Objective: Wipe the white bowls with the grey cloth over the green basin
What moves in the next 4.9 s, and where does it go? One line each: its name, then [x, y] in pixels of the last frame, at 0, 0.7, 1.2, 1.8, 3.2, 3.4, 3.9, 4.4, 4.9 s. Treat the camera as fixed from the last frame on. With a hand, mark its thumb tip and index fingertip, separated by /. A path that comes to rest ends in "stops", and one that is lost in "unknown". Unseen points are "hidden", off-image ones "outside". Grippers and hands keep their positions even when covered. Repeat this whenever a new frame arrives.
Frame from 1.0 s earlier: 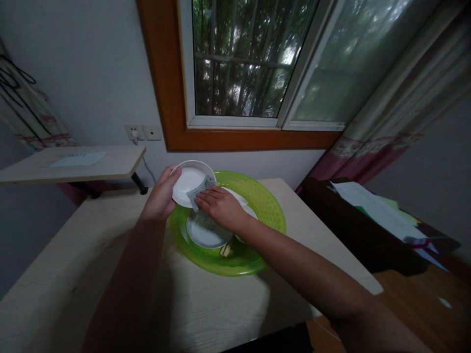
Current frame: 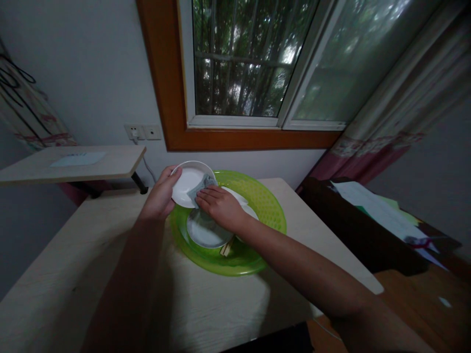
white bowl with flower pattern: [193, 183] [198, 175] [193, 181] [196, 178] [200, 178] [196, 180] [190, 187] [197, 180] [192, 182]
grey cloth: [203, 189] [205, 186] [207, 185] [205, 188] [205, 189] [204, 189] [202, 190] [201, 194] [220, 204]
right hand: [201, 205]/[196, 202] [202, 201]/[194, 195] [204, 201]/[199, 196] [202, 202]/[197, 197] [202, 204]/[195, 199] [201, 205]/[196, 200] [200, 206]/[196, 203] [200, 206]/[193, 201] [222, 184]/[223, 191]

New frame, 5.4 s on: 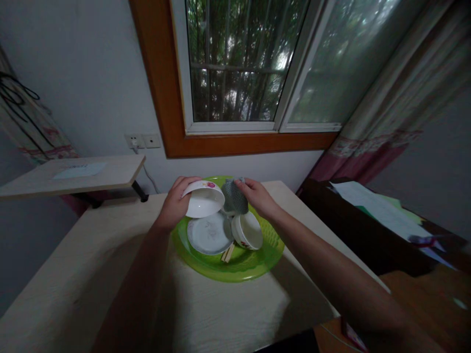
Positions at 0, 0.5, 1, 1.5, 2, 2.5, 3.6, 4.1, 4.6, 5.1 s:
white bowl with flower pattern: [203, 198] [210, 199] [214, 197] [205, 196] [205, 205] [207, 202] [214, 195] [209, 205] [206, 202] [203, 206]
grey cloth: [235, 196] [227, 203] [231, 200] [227, 195] [224, 204] [226, 201] [235, 195] [219, 188] [217, 191] [211, 194]
left hand: [192, 193]/[202, 181] [200, 197]/[205, 182] [201, 197]/[206, 193] [195, 199]/[200, 189] [201, 198]/[206, 188] [200, 196]/[192, 179] [204, 190]/[209, 184] [205, 206]/[206, 200] [199, 205]/[203, 199] [198, 205]/[201, 198]
right hand: [235, 180]/[233, 190] [222, 200]/[216, 193] [229, 196]/[222, 188] [217, 206]/[214, 182] [216, 199]/[207, 192] [214, 199]/[209, 187] [233, 181]/[224, 185] [220, 198]/[210, 189] [218, 199]/[212, 182] [216, 206]/[206, 189]

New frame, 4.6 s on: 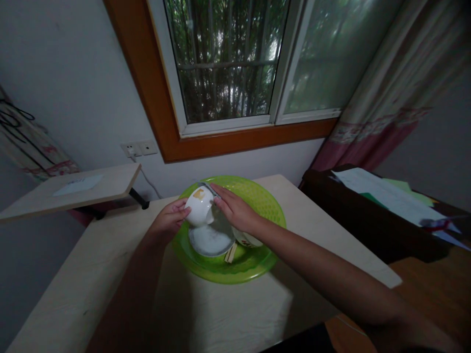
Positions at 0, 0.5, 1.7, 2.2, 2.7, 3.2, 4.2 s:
white bowl with flower pattern: [202, 205] [199, 209] [197, 215] [202, 207] [205, 204] [202, 209] [198, 209]
grey cloth: [211, 193] [205, 197] [202, 197] [217, 198] [225, 197] [220, 200] [207, 196]
left hand: [194, 209]/[199, 202] [193, 209]/[197, 201] [194, 213]/[199, 205] [193, 211]/[197, 201] [192, 213]/[195, 201] [207, 224]/[197, 198] [204, 219]/[193, 203]
right hand: [213, 201]/[206, 185] [211, 209]/[199, 193] [207, 219]/[191, 207] [214, 199]/[210, 187] [210, 214]/[213, 181] [206, 220]/[207, 187] [209, 211]/[201, 191]

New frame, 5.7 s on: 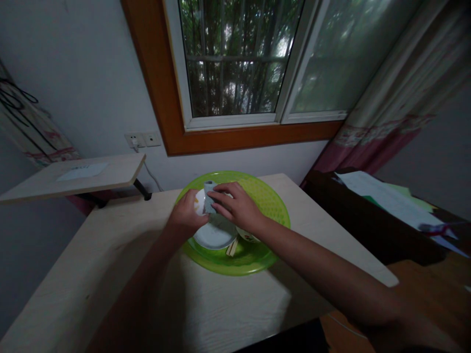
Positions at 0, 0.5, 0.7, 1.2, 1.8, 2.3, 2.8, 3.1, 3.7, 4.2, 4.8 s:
grey cloth: [210, 198] [217, 208] [211, 204] [213, 199] [217, 199] [216, 198] [213, 200] [222, 198] [224, 190] [219, 188] [206, 189]
left hand: [207, 213]/[203, 197] [206, 216]/[207, 200] [206, 217]/[209, 202] [209, 216]/[209, 202] [206, 217]/[207, 200] [208, 216]/[209, 200] [207, 216]/[209, 201] [210, 215]/[203, 197] [207, 205]/[193, 191] [209, 210]/[199, 193] [209, 210]/[198, 197]
right hand: [214, 206]/[207, 196] [216, 203]/[212, 199] [212, 210]/[207, 208] [215, 206]/[211, 203] [217, 200]/[210, 194] [215, 205]/[206, 201] [211, 213]/[202, 208] [221, 196]/[213, 189] [215, 204]/[216, 176] [216, 205]/[212, 182] [210, 217]/[197, 203]

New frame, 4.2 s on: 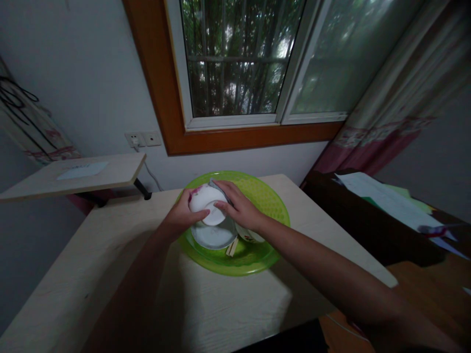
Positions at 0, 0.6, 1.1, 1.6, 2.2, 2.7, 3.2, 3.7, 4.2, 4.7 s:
white bowl with flower pattern: [208, 203] [201, 203] [201, 199] [201, 199] [202, 191] [206, 202] [200, 202] [202, 196] stops
grey cloth: [219, 188] [206, 189] [213, 188] [211, 187] [221, 187] [213, 187] [204, 192] [218, 186] [204, 190] [218, 185]
left hand: [209, 210]/[199, 192] [208, 210]/[197, 197] [207, 206]/[193, 193] [209, 206]/[195, 193] [202, 196]/[187, 187] [210, 207]/[198, 192] [210, 212]/[198, 198] [207, 205]/[190, 192] [211, 210]/[198, 196] [210, 208]/[195, 194]
right hand: [216, 205]/[212, 181] [210, 217]/[197, 203] [216, 205]/[208, 182] [215, 206]/[207, 183] [217, 202]/[216, 175] [220, 202]/[210, 184] [211, 218]/[194, 205] [221, 197]/[214, 179] [212, 211]/[198, 195] [221, 197]/[213, 181]

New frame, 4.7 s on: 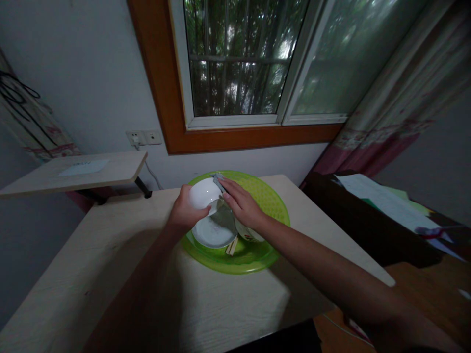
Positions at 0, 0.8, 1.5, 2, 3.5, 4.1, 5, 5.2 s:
grey cloth: [219, 184] [219, 185] [208, 186] [218, 185] [210, 188] [213, 188] [202, 189] [212, 186]
left hand: [211, 207]/[196, 193] [208, 206]/[194, 192] [207, 203]/[193, 191] [203, 198]/[187, 190] [212, 212]/[201, 196] [210, 210]/[201, 198] [206, 207]/[197, 195] [205, 202]/[192, 189]
right hand: [223, 196]/[215, 180] [223, 194]/[215, 179] [212, 214]/[199, 194] [219, 200]/[215, 178] [215, 209]/[207, 186] [216, 203]/[207, 188] [212, 214]/[200, 197] [216, 206]/[205, 189]

